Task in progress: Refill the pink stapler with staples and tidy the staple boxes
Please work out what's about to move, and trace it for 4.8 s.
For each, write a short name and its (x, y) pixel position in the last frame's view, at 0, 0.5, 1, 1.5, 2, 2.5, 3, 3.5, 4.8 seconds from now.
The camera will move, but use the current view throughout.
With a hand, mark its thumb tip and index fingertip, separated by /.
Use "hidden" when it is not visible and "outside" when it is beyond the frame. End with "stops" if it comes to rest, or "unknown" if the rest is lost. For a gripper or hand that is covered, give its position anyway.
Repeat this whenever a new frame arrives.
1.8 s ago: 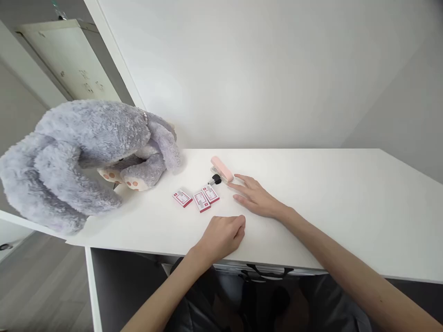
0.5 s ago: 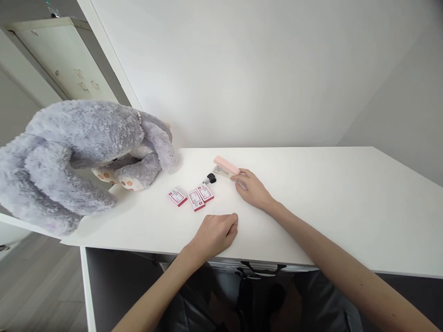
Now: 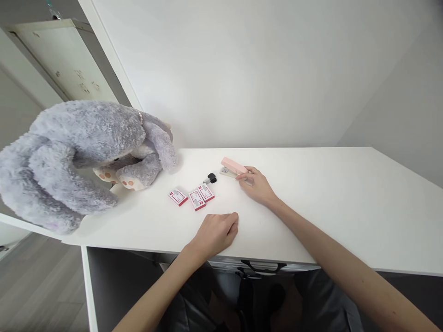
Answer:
pink stapler: (235, 169) (233, 178) (236, 184) (232, 193) (233, 195) (233, 196) (233, 197) stops
left hand: (231, 226)/(229, 232) (227, 220)/(227, 228) (225, 209)/(226, 206) (222, 201)/(222, 196) (225, 203)/(224, 203) (227, 205)/(224, 207) (228, 207)/(224, 209) (228, 207)/(224, 210) (232, 210)/(228, 208)
right hand: (241, 182)/(235, 181) (242, 179)/(247, 185) (243, 190)/(235, 181) (231, 199)/(229, 191) (230, 203)/(227, 195) (231, 202)/(228, 195) (231, 203)/(228, 195) (231, 203)/(228, 196) (235, 192)/(227, 189)

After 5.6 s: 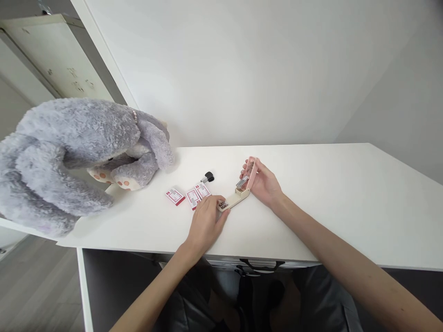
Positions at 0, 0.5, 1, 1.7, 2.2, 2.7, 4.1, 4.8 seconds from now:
red and white staple box: (175, 196) (175, 196) (175, 196) (175, 196) (174, 195) (174, 191) (227, 215) (227, 214)
left hand: (226, 210)/(225, 203) (224, 208)/(226, 198) (229, 215)/(233, 206) (198, 199)/(202, 188) (183, 198)/(169, 183) (183, 197)/(165, 181) (222, 223)/(215, 208) (222, 222)/(222, 214)
right hand: (256, 158)/(248, 163) (272, 158)/(269, 163) (269, 162)/(268, 168) (272, 164)/(268, 168) (287, 171)/(284, 172) (300, 192)/(297, 193) (244, 218)/(239, 211) (245, 221)/(241, 222)

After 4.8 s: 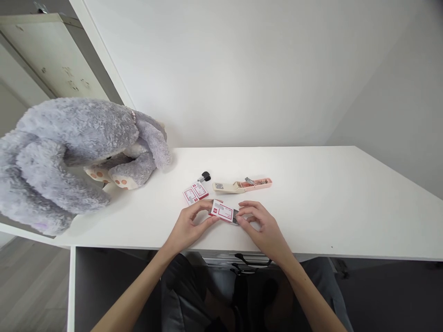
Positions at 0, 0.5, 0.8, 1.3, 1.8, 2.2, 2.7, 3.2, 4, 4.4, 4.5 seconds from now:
red and white staple box: (223, 211) (223, 214) (224, 217) (224, 218) (224, 218) (223, 217) (217, 211) (215, 206) (228, 225) (195, 189) (190, 187)
left hand: (218, 218)/(218, 211) (219, 222)/(217, 215) (220, 224)/(219, 217) (221, 225)/(219, 218) (221, 221)/(218, 218) (221, 222)/(218, 218) (214, 212)/(208, 200) (211, 211)/(211, 194) (223, 236)/(228, 218) (196, 196)/(190, 186) (190, 193)/(183, 185)
right hand: (239, 217)/(236, 218) (238, 221)/(234, 220) (237, 222)/(233, 224) (236, 224)/(234, 228) (236, 222)/(232, 224) (236, 223)/(234, 228) (244, 213)/(243, 216) (242, 213)/(241, 218) (239, 222)/(242, 231) stops

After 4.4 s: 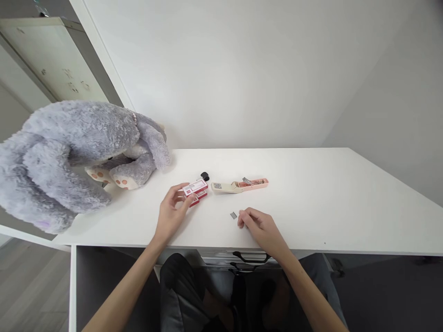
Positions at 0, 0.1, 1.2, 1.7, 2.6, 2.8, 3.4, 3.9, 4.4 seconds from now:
pink stapler: (239, 186) (239, 186) (239, 186) (239, 186) (239, 186) (239, 186) (240, 186) (232, 190) (225, 202)
red and white staple box: (195, 188) (190, 186) (177, 198) stops
left hand: (195, 195)/(190, 185) (189, 193)/(183, 185) (185, 203)/(172, 190) (180, 197)/(178, 192) (204, 211)/(208, 207) (204, 211)/(208, 206) (204, 211)/(208, 206) (205, 209)/(205, 201) (208, 218)/(211, 209)
right hand: (241, 211)/(242, 227) (240, 211)/(241, 227) (238, 216)/(236, 213) (234, 216)/(232, 218) (229, 200)/(227, 202) (226, 202)/(223, 202) (222, 192)/(218, 193) (218, 204)/(214, 204) (211, 221)/(209, 221)

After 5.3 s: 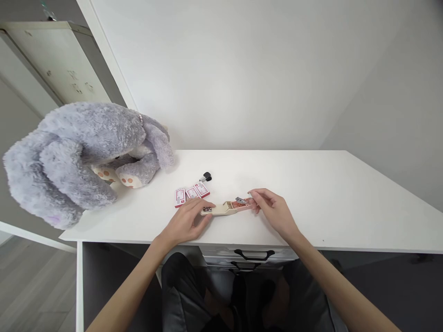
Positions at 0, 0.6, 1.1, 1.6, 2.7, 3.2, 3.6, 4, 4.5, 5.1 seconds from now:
strip of metal staples: (249, 194) (246, 197) stops
right hand: (253, 192)/(249, 196) (249, 196)/(247, 198) (246, 198)/(245, 202) (247, 197)/(245, 201) (248, 198)/(244, 202) (248, 198)/(243, 197) (247, 198)/(242, 199) (246, 199)/(242, 203) (245, 198)/(244, 195) (245, 197)/(244, 197)

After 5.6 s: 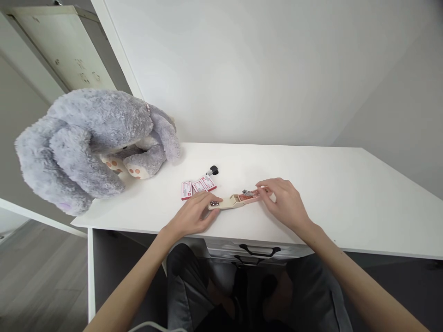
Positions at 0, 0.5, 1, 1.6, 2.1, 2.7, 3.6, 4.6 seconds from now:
pink stapler: (242, 200) (243, 197) (238, 198) (230, 201) (233, 203) (269, 188) (257, 195) (256, 192)
red and white staple box: (198, 186) (198, 186) (198, 186) (198, 186) (198, 186) (200, 188) (231, 202) (228, 196)
red and white staple box: (208, 183) (208, 183) (208, 183) (208, 183) (208, 183) (210, 183) (241, 196) (243, 194)
left hand: (219, 211)/(222, 204) (218, 210)/(221, 203) (221, 214)/(221, 196) (222, 216)/(222, 196) (222, 216)/(222, 195) (209, 197)/(209, 184) (236, 211)/(238, 190) (232, 204)/(230, 186)
right hand: (261, 189)/(255, 189) (264, 193)/(265, 183) (243, 193)/(246, 182) (224, 203)/(224, 194) (230, 211)/(225, 196) (266, 189)/(271, 179) (256, 193)/(259, 182) (258, 209)/(258, 188)

